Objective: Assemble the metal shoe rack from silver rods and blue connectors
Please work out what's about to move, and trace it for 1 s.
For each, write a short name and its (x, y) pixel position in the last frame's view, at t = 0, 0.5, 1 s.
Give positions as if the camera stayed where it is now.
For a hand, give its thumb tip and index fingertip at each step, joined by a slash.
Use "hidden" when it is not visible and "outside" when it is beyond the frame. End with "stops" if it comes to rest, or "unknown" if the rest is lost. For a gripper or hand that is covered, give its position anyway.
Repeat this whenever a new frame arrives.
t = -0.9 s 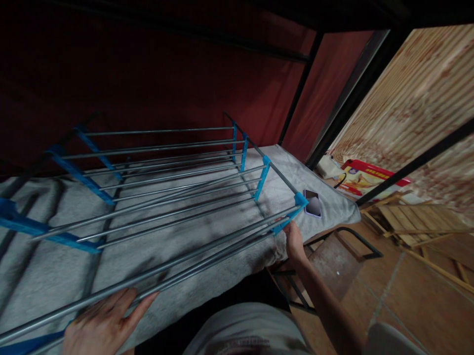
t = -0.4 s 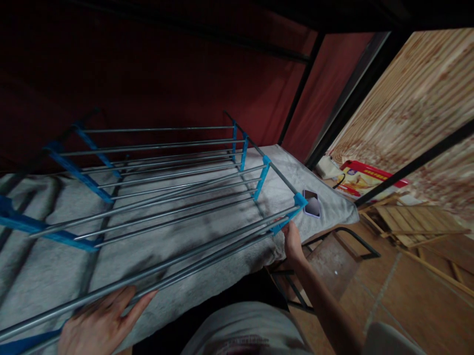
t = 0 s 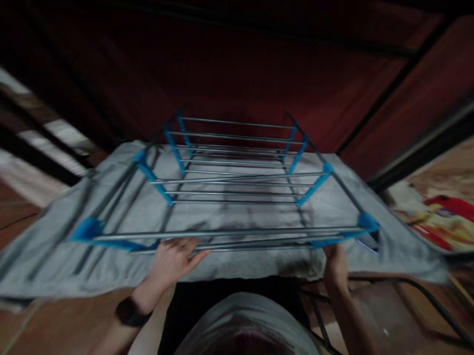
metal shoe rack with blue connectors: (233, 187) (245, 190) (239, 184)
left hand: (205, 251)/(194, 252) (206, 255)/(203, 255) (205, 265)/(213, 259)
right hand: (330, 247)/(325, 243) (226, 278)/(207, 269) (135, 264)/(146, 261)

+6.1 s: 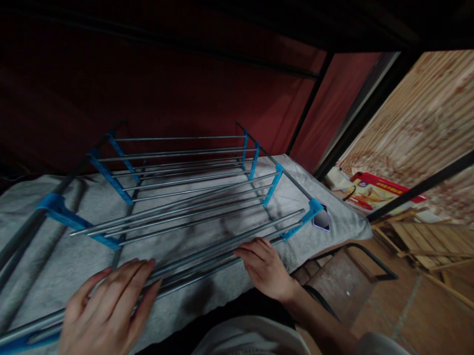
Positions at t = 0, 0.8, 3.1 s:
metal shoe rack with blue connectors: (193, 209) (194, 208) (204, 194)
left hand: (153, 282)/(161, 262) (170, 275)/(180, 260) (187, 186)/(191, 191)
right hand: (247, 260)/(231, 255) (258, 248)/(247, 241) (272, 160)/(270, 164)

